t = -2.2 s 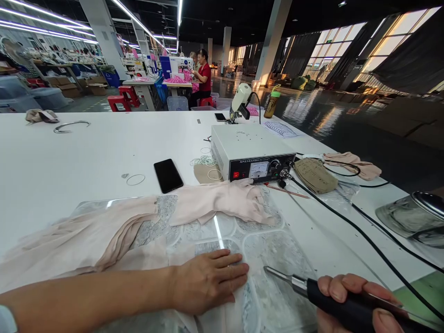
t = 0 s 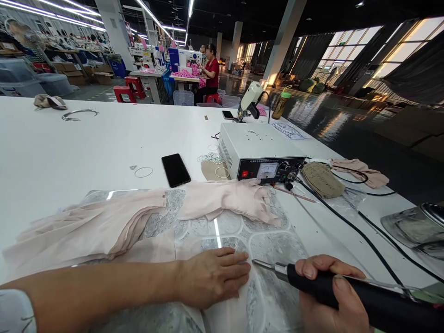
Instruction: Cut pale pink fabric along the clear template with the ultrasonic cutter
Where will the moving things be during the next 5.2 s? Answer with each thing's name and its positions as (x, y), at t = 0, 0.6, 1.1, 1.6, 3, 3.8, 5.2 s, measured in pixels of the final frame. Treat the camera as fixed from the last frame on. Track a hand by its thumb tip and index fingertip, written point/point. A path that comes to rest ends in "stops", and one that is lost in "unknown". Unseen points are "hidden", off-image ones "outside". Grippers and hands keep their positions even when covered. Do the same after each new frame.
black ultrasonic cutter with metal tip: (340, 292) (349, 310) (354, 304) hidden outside outside (329, 308)
sheer pale pink fabric piece: (225, 310) (225, 313) (225, 315) (235, 299) (243, 276) (236, 271) (230, 268)
left hand: (242, 297)/(248, 279) (242, 297)/(248, 281) (240, 305)/(247, 286) (234, 305)/(234, 295) (244, 310)/(259, 295) (250, 320)/(262, 297) (251, 324)/(257, 297)
right hand: (334, 275)/(338, 276) (347, 292)/(347, 291) (357, 291)/(361, 288) unknown

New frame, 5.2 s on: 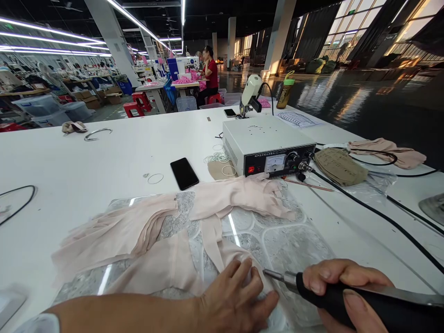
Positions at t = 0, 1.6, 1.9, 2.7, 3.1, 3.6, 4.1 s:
black ultrasonic cutter with metal tip: (349, 300) hidden hidden outside outside outside outside
sheer pale pink fabric piece: (244, 264) (240, 283) (249, 291) (260, 273) (265, 274) stops
left hand: (270, 318)/(274, 292) (250, 252)/(252, 256) (254, 267)/(254, 260) (249, 267)/(258, 262) (256, 279)/(269, 268) (265, 288)/(272, 276) (270, 290)/(270, 279)

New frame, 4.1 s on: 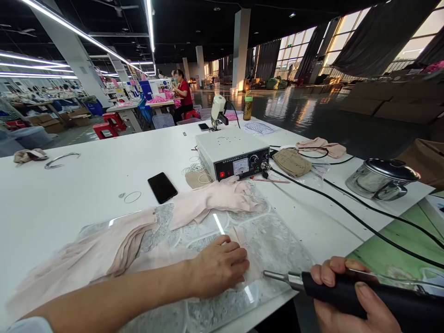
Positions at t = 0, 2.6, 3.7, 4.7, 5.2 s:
sheer pale pink fabric piece: (239, 263) (246, 271) (247, 273) (247, 270) (246, 268)
left hand: (245, 277)/(245, 267) (241, 285)/(257, 276) (242, 279)/(256, 278) (244, 279)/(255, 274) (245, 278)/(256, 272)

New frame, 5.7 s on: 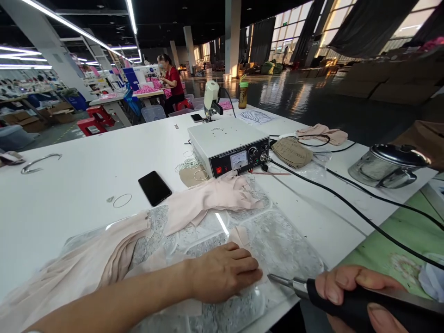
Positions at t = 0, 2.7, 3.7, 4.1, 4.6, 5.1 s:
black ultrasonic cutter with metal tip: (354, 303) (324, 285) (335, 276) (337, 279) (372, 298) (383, 319)
sheer pale pink fabric piece: (250, 273) (248, 271) (247, 264) (246, 264) (247, 265) (249, 269)
right hand: (369, 297)/(363, 290) (335, 277)/(335, 275) (319, 258)/(317, 255) (313, 258)/(315, 260) (359, 277)/(350, 272) (385, 305)/(371, 294)

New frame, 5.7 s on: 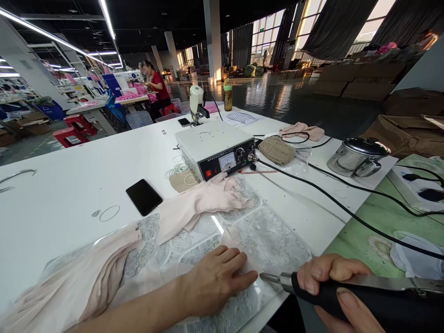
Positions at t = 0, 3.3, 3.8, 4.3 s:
black ultrasonic cutter with metal tip: (348, 297) (296, 260) (304, 250) (296, 241)
sheer pale pink fabric piece: (243, 268) (242, 275) stops
left hand: (241, 281)/(259, 274) (235, 276)/(242, 265) (236, 280)/(240, 262) (237, 283)/(241, 260)
right hand: (340, 281)/(339, 286) (286, 251)/(294, 249) (300, 236)/(303, 234) (287, 232)/(289, 228)

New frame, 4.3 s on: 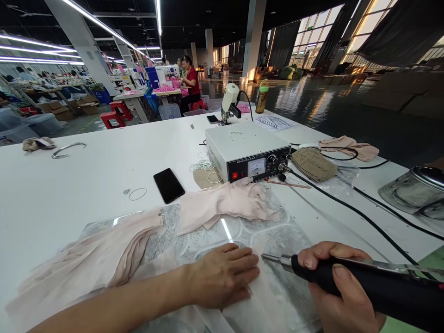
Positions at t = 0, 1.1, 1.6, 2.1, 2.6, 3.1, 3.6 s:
black ultrasonic cutter with metal tip: (347, 277) (352, 288) (346, 286) (347, 285) (351, 271) (350, 272) (348, 278)
sheer pale pink fabric piece: (257, 291) (257, 295) (256, 295) (256, 296) (255, 297) (254, 300) (255, 302)
right hand: (334, 263)/(337, 260) (347, 271)/(346, 267) (343, 271)/(344, 268) (344, 270)/(345, 264) (327, 253)/(331, 249) (332, 254)/(332, 249) (335, 263)/(334, 256)

